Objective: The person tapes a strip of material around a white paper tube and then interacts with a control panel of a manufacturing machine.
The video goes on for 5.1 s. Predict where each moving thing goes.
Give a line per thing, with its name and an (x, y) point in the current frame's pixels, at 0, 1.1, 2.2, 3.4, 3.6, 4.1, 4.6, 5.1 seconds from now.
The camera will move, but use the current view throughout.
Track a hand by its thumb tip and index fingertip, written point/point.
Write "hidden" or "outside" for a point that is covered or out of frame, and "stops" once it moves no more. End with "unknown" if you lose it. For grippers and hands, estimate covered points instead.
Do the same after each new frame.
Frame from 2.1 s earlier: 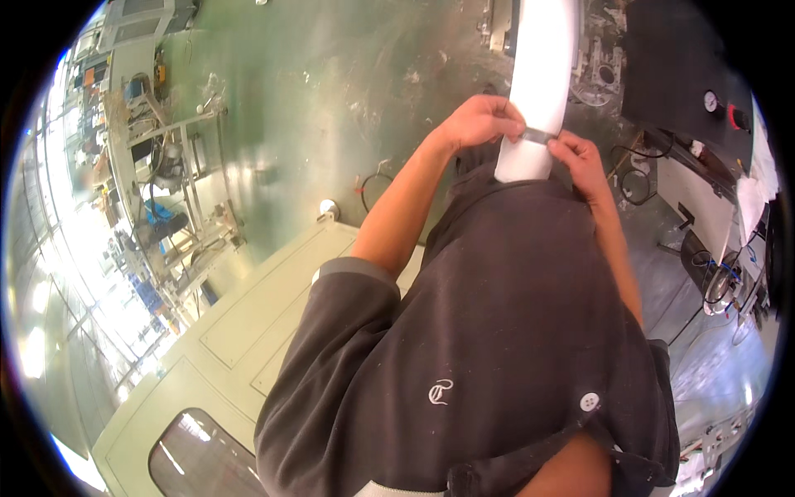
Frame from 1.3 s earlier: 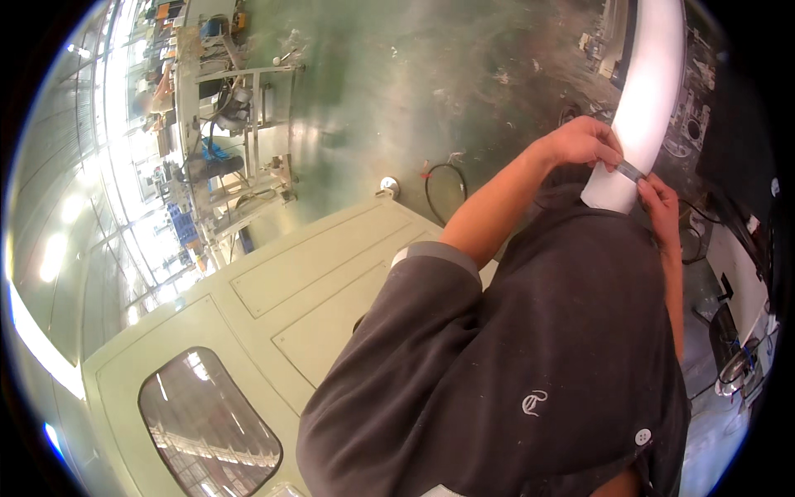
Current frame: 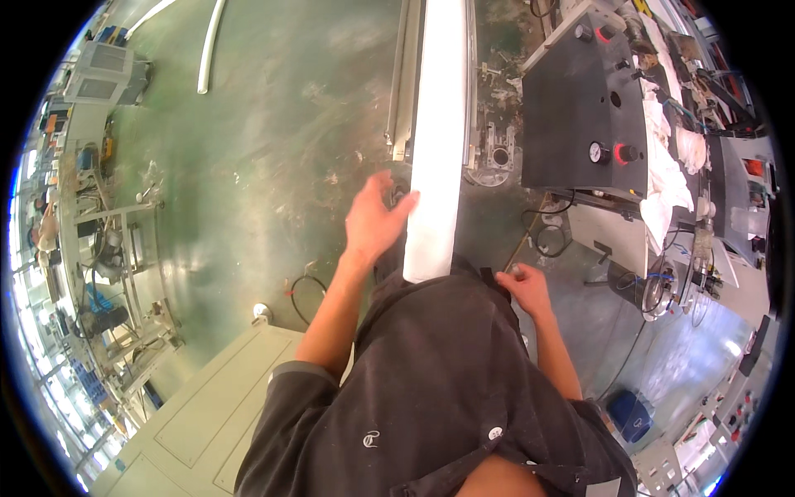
white paper tube: (440, 137) (441, 137) (443, 158) (440, 199) (441, 200) (441, 201) (443, 197) (443, 195)
left hand: (415, 199)/(382, 176) (449, 222)/(413, 196) (455, 219)/(422, 194) stops
right hand: (499, 275)/(514, 285) (633, 122)/(643, 129) (633, 145)/(639, 138) (639, 149)/(641, 137) (643, 139)/(652, 141) (643, 141)/(651, 143) (642, 141)/(647, 136) (638, 140)/(645, 132)

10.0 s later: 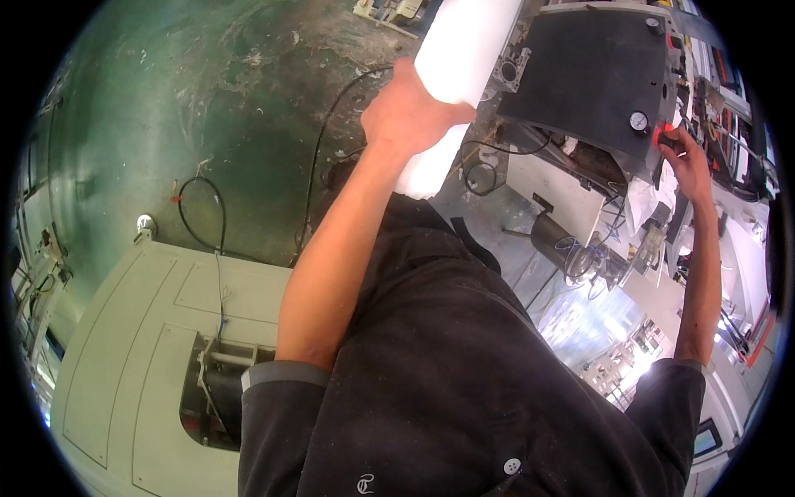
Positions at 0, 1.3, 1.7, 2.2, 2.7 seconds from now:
white paper tube: hidden (453, 73) (465, 62) (460, 60) (479, 31)
right hand: (664, 147)/(665, 138) (660, 138)/(661, 129) (658, 140)/(660, 128) (583, 226)/(604, 210) (529, 169)/(537, 137)

